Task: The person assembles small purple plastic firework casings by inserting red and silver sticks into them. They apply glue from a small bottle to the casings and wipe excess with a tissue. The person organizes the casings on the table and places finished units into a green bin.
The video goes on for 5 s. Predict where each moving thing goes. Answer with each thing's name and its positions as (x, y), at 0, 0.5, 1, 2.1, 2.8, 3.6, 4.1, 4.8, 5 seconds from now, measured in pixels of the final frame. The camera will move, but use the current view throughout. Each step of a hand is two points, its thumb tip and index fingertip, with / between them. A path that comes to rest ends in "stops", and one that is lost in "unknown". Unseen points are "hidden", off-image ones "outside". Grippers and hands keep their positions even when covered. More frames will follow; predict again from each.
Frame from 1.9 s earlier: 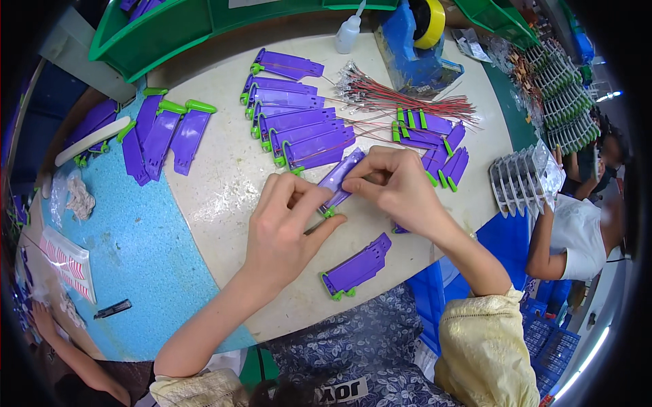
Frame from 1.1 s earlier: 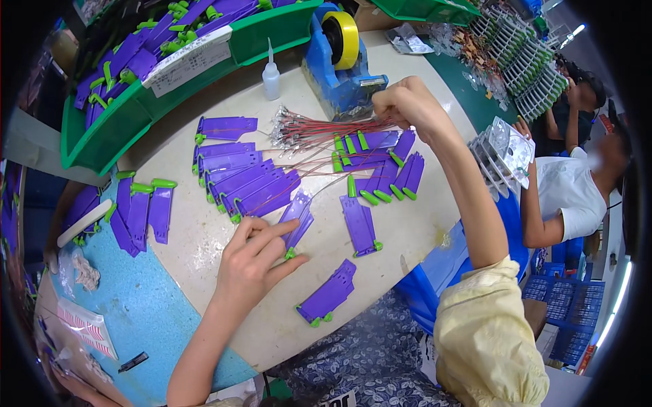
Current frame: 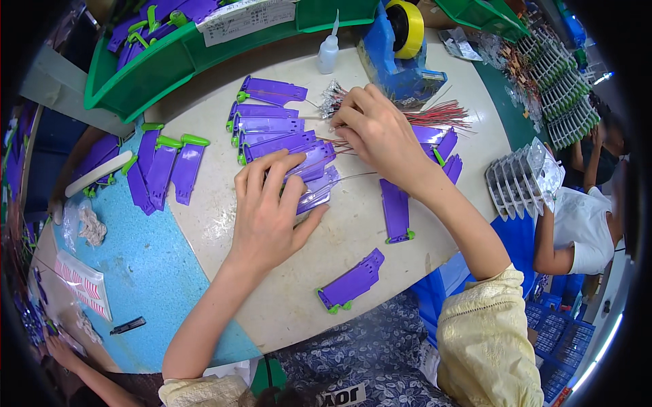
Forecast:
purple casing with green tip: (314, 191) (294, 157) stops
purple casing with green tip: (350, 281) (350, 281) (326, 231) (332, 210) (335, 207) (330, 200) (292, 195) stops
purple casing with green tip: hidden hidden (359, 241) (359, 241) (359, 241) (359, 241) (329, 241) (338, 223) (338, 222)
thin red wire: hidden (384, 105) (427, 228) (353, 192) (368, 171) hidden hidden hidden hidden
left hand: (316, 207)/(300, 194) (325, 267)/(318, 242) (322, 246)/(315, 207) (330, 249)/(313, 237) (330, 248)/(321, 223) (332, 222)/(334, 209) (332, 251)/(323, 225) stops
right hand: (346, 130)/(344, 124) (408, 105)/(398, 89) (328, 225)/(327, 220) (351, 197)/(353, 190) (422, 103)/(425, 116) (327, 144)/(326, 134) (337, 244)/(338, 236) (339, 243)/(328, 240) (344, 247)/(333, 245)

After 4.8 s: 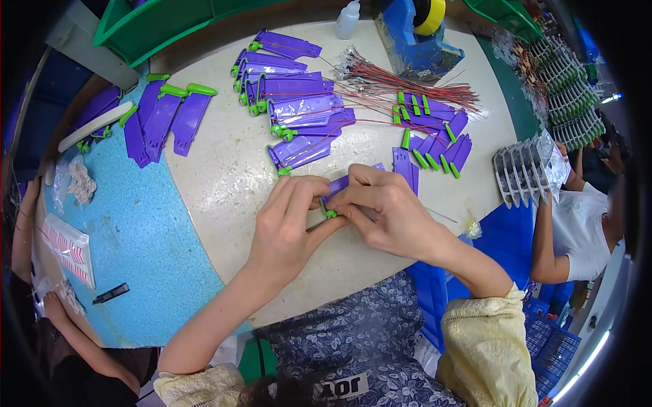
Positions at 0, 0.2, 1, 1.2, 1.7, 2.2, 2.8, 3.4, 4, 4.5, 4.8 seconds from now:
purple casing with green tip: (344, 188) (345, 186) (352, 180) (345, 175) (342, 179) (342, 178) (313, 156) stops
purple casing with green tip: (405, 171) (405, 171) (405, 171) (405, 171) (405, 171) (405, 171) (348, 199) (331, 211) (342, 188) (351, 181) (354, 179)
thin red wire: (438, 214) (442, 212) (396, 151) (385, 137) (381, 136) (382, 137) (369, 132) (369, 132) (369, 132) hidden hidden
thin red wire: hidden hidden hidden hidden hidden hidden hidden (436, 207) (411, 180) (389, 157) (391, 165)
left hand: (336, 222)/(325, 192) (334, 218)/(325, 191) (340, 224)/(331, 206) (340, 224)/(320, 209) (339, 224)/(336, 174) (334, 217)/(337, 189) (346, 233)/(349, 206) (330, 229)/(320, 179) (336, 230)/(322, 213) (335, 230)/(323, 218) (336, 229)/(345, 196)
right hand: (344, 210)/(333, 205) (349, 214)/(337, 210) (365, 163)/(371, 144) (452, 40)/(455, 46) (412, 143)/(404, 144) (398, 182)/(401, 159) (370, 53)/(369, 45) (337, 214)/(333, 207) (361, 184)/(362, 181) (443, 57)/(452, 62) (449, 53)/(444, 65)

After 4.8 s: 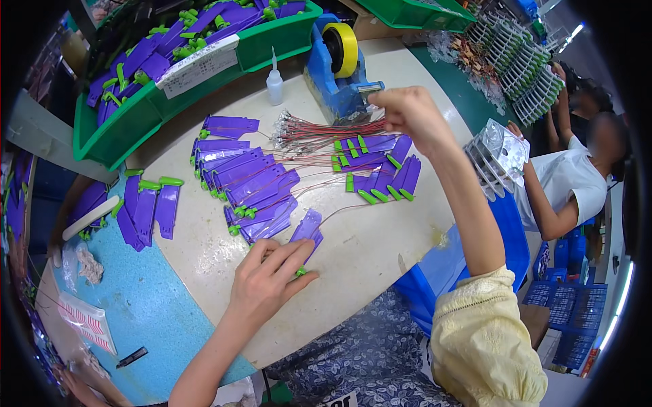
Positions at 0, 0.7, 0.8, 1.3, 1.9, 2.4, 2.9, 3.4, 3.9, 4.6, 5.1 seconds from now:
purple casing with green tip: (306, 235) (303, 241) (302, 240) (302, 242) (303, 241) (301, 240) (303, 238) (302, 240) (301, 242) (292, 244) (318, 275)
purple casing with green tip and wire: (230, 126) (230, 126) (230, 126) (230, 126) (230, 126) (230, 126) (230, 126) (230, 126) (230, 126) (230, 126) (245, 184)
row of overlapping purple casings: (246, 182) (246, 182) (246, 182) (246, 182) (246, 182) (246, 182) (246, 182) (246, 182) (246, 182) (246, 182) (298, 241)
small white glue bottle: (275, 86) (275, 86) (275, 86) (275, 86) (275, 86) (275, 86) (275, 86) (275, 86) (275, 86) (275, 86) (301, 162)
thin red wire: (344, 209) (328, 218) (328, 218) (331, 224) (327, 216) (323, 209) (327, 217) hidden hidden (333, 214) hidden
left hand: (310, 275)/(308, 247) (311, 276)/(296, 267) (311, 275)/(294, 268) (310, 274)/(294, 268) (310, 275)/(292, 272) (313, 273)/(297, 227) (313, 274)/(298, 246) (309, 275)/(298, 262) (310, 270)/(294, 228) (284, 233)/(258, 194) (269, 220)/(248, 188)
right hand: (375, 85)/(376, 98) (331, 221)/(323, 201) (335, 224)/(327, 207) (330, 223)/(328, 212) (330, 209)/(323, 198) (323, 268)/(310, 256) (317, 256)/(305, 251) (326, 230)/(317, 212) (321, 232)/(318, 222) (307, 153)/(317, 127) (299, 173)/(296, 159)

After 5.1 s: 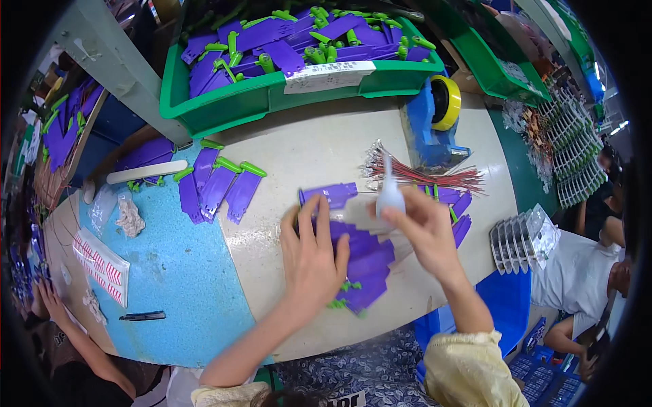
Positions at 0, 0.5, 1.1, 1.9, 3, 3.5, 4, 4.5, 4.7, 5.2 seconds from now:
purple casing with green tip: (365, 293) (372, 310) stops
small white glue bottle: (390, 197) (378, 206) (384, 204) (387, 204) (440, 219) (317, 288) (269, 319) (294, 319) (302, 319) (304, 315)
crumpled white tissue: (128, 216) (128, 216) (128, 216) (128, 216) (128, 216) (128, 216) (233, 273) (161, 247) (204, 254) (256, 279)
left hand: (337, 233)/(329, 199) (310, 218)/(304, 183) (309, 218)/(304, 182) (308, 217)/(304, 182) (304, 211)/(306, 183) (137, 229)/(121, 216) (215, 287)/(224, 256) (147, 249)/(160, 231) (185, 258)/(197, 230) (242, 280)/(254, 258)
right hand: (384, 205)/(381, 190) (368, 208)/(374, 205) (381, 207)/(382, 207) (379, 203)/(382, 203) (441, 220)/(419, 206) (321, 292)/(314, 262) (273, 323)/(265, 298) (294, 322)/(291, 303) (302, 323)/(298, 302) (302, 319)/(300, 299)

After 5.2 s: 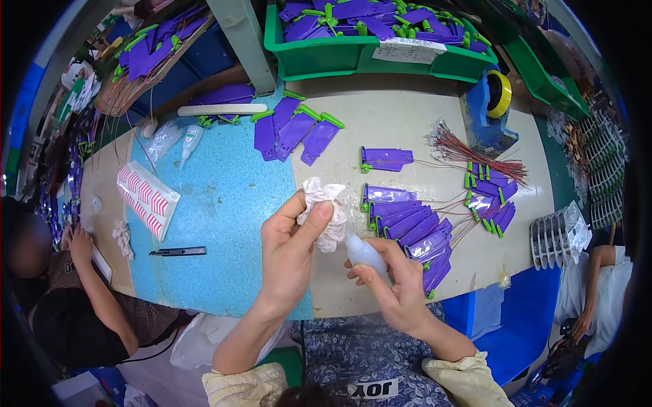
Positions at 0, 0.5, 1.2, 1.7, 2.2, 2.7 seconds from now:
purple casing with green tip and wire: (390, 193) (390, 193) (390, 193) (389, 179) stops
small white glue bottle: (365, 256) (422, 238) (455, 199) (457, 200) (447, 196) (446, 201)
crumpled white tissue: (324, 212) (189, 152) (223, 129) stops
left hand: (316, 201)/(328, 187) (223, 168)/(205, 156) (367, 176)/(371, 142) (371, 202)/(376, 174) (369, 196)/(376, 167) (369, 193)/(376, 167)
right hand: (357, 267)/(358, 247) (416, 249)/(413, 228) (450, 199)/(446, 198) (448, 200)/(449, 199) (437, 195)/(441, 192) (434, 199)/(436, 197)

